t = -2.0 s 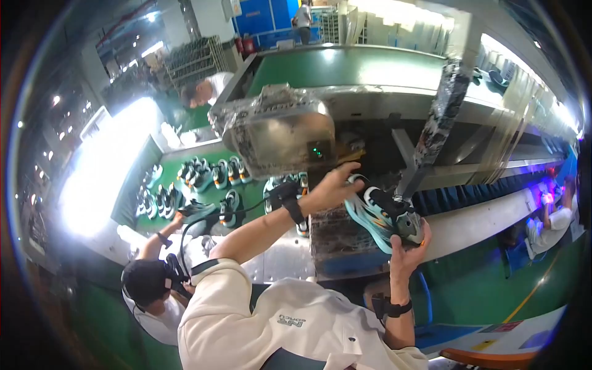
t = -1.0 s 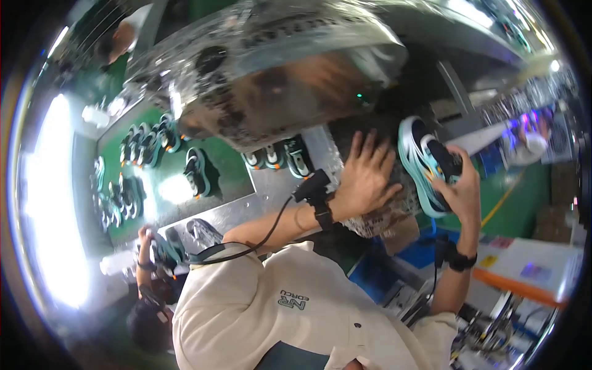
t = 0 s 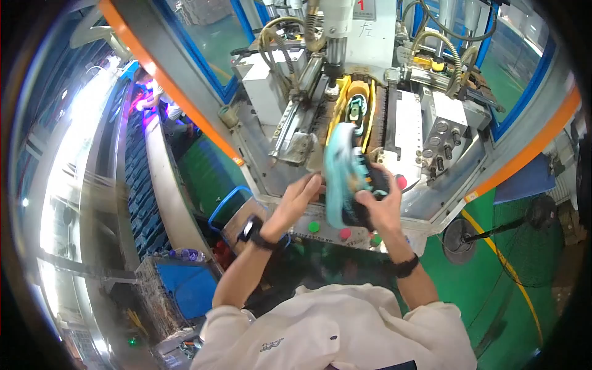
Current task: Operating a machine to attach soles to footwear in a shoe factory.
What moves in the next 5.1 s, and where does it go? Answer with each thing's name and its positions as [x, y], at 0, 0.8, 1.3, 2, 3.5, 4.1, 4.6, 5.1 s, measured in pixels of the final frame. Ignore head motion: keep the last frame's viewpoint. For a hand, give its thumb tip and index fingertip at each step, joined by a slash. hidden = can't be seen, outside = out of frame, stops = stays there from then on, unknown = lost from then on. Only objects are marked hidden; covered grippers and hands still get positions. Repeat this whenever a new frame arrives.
teal and black sneaker: [352, 178] [448, 138] [361, 114] [356, 113] hidden hidden hidden hidden
teal and black sneaker: [356, 109] [357, 116] [276, 184] [274, 261] [239, 366] [235, 368] outside outside
teal and black sneaker: hidden hidden hidden hidden [94, 350] [97, 354] [109, 364] hidden
left hand: [318, 178]/[324, 180] [354, 119]/[349, 113] [266, 210]/[264, 196] [278, 277]/[269, 271] [243, 359]/[246, 368] [238, 357]/[244, 369] [239, 361]/outside [220, 359]/[223, 357]
right hand: [359, 196]/[373, 168] [452, 140]/[466, 132] [358, 104]/[370, 100] [309, 216]/[305, 214] [81, 313]/[76, 307] [95, 342]/[87, 334] [103, 343]/[95, 337] [91, 339]/[77, 332]

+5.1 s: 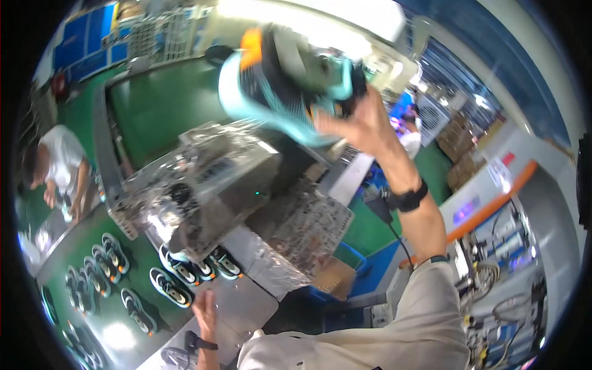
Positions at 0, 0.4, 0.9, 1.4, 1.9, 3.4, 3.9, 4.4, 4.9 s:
teal and black sneaker: [289, 85] [403, 311] [441, 360] outside [447, 339] hidden hidden hidden hidden
teal and black sneaker: hidden [449, 331] [449, 331] [446, 328] [443, 329] [203, 328] [149, 311] [150, 307] [154, 296]
left hand: [210, 295]/[204, 290] [389, 304]/[396, 311] [446, 355]/[446, 344] [440, 335]/[442, 326] [437, 329]/[433, 327] [199, 330]/[197, 330] [155, 314]/[149, 317] [169, 316]/[152, 315] [178, 306]/[162, 304]
right hand: [310, 127]/[310, 83] [408, 312]/[410, 296] [440, 367]/[444, 366] outside [456, 335]/[457, 341] [385, 328]/[389, 325] [405, 244]/[406, 239] unknown

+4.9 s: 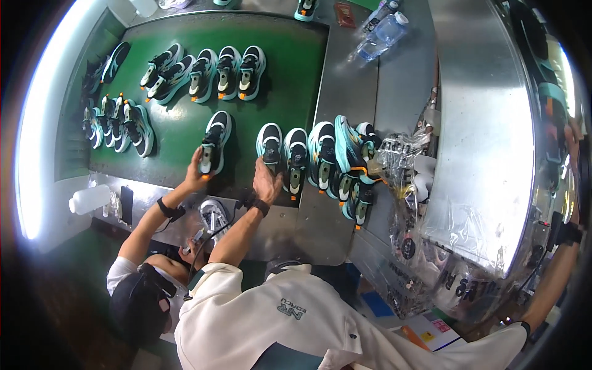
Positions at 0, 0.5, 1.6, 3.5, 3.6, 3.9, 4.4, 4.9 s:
teal and black sneaker: [552, 120] [554, 167] outside outside outside outside hidden hidden
teal and black sneaker: hidden hidden outside [355, 369] [353, 369] [341, 345] [310, 241] [298, 85]
left hand: [278, 176]/[264, 157] [277, 171]/[260, 150] outside [343, 359]/[344, 352] [342, 359]/[342, 352] [328, 334]/[327, 327] [295, 227]/[293, 225] [294, 95]/[286, 85]
right hand: [566, 125]/[569, 112] [560, 202]/[568, 187] outside [344, 350]/[348, 350] [342, 345]/[346, 345] [338, 334]/[343, 333] [406, 331]/[411, 329] unknown

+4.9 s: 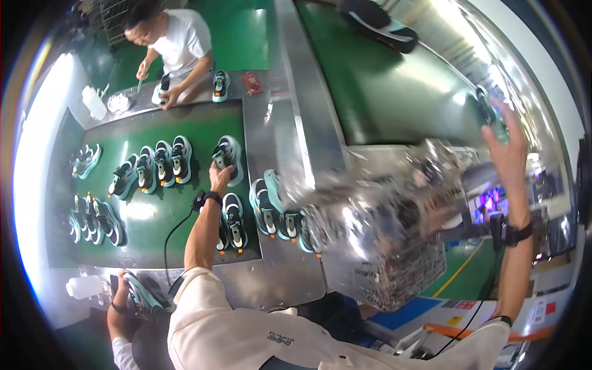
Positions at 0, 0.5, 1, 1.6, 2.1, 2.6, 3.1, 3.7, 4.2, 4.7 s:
teal and black sneaker: [379, 25] [389, 21] [407, 57] [534, 142] [448, 359] outside outside outside outside outside
teal and black sneaker: hidden hidden hidden hidden outside outside outside outside [408, 365] [357, 354]
left hand: [228, 168]/[221, 162] [250, 188]/[238, 177] [264, 239]/[263, 234] [362, 302]/[370, 272] [436, 359]/[439, 351] outside outside outside [393, 366]/[394, 360] [343, 356]/[340, 350]
right hand: [489, 128]/[494, 100] [411, 42]/[411, 13] [430, 72]/[428, 47] [517, 159]/[546, 117] outside/[465, 365] outside outside outside outside [367, 360]/[372, 358]

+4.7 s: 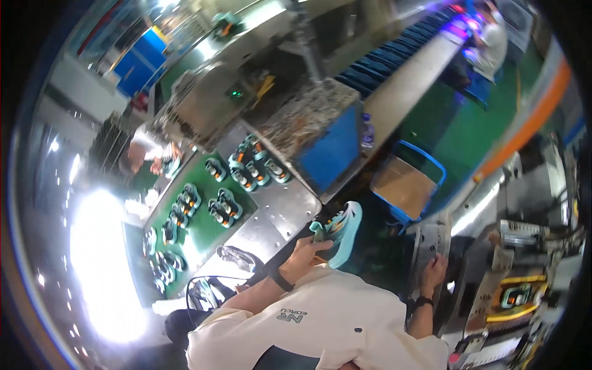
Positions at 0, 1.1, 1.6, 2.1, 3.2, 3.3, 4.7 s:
teal and black sneaker: hidden hidden hidden hidden [519, 307] [519, 307] [510, 290]
teal and black sneaker: [337, 234] [208, 182] [210, 171] hidden hidden hidden hidden
teal and black sneaker: hidden [203, 43] [216, 29] [301, 77] [407, 160] [433, 184] [512, 315]
left hand: [328, 244]/[330, 242] [218, 185]/[213, 187] [224, 178]/[218, 181] [262, 163]/[265, 155] [379, 171]/[389, 151] [400, 193]/[411, 172] [481, 280]/[483, 274]
right hand: [434, 260]/[439, 255] [228, 32]/[205, 31] [216, 18]/[223, 5] [333, 79]/[336, 77] [391, 190]/[430, 163] [412, 212]/[450, 189] [519, 314]/[517, 322]

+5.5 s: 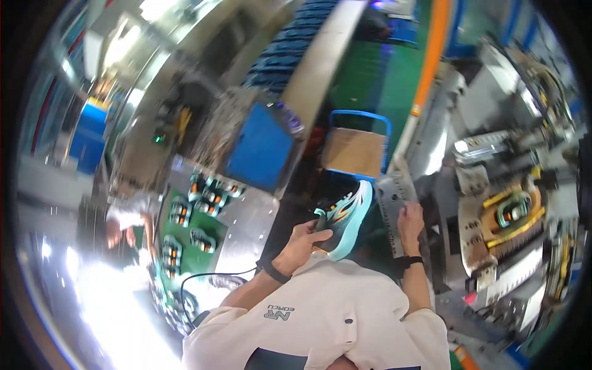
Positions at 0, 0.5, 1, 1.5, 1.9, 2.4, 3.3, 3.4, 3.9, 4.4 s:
teal and black sneaker: [342, 220] [228, 236] [203, 226] [205, 221] stops
teal and black sneaker: hidden hidden hidden hidden hidden hidden [133, 66] [133, 66] [107, 124] [129, 77]
left hand: [330, 231]/[333, 224] [238, 242]/[239, 241] [211, 227]/[211, 230] [228, 231]/[227, 231] [186, 187]/[198, 182] [130, 119]/[133, 105] [120, 92]/[125, 98] [119, 93]/[119, 98] [116, 113]/[113, 112] [118, 122]/[109, 98]
right hand: [406, 209]/[408, 202] [399, 176]/[402, 170] [266, 82]/[270, 73] [257, 77]/[267, 77] [244, 88]/[254, 90] [239, 92]/[249, 92] [241, 100]/[242, 88] [240, 100]/[241, 89] [240, 98]/[242, 89] [233, 94]/[234, 84]

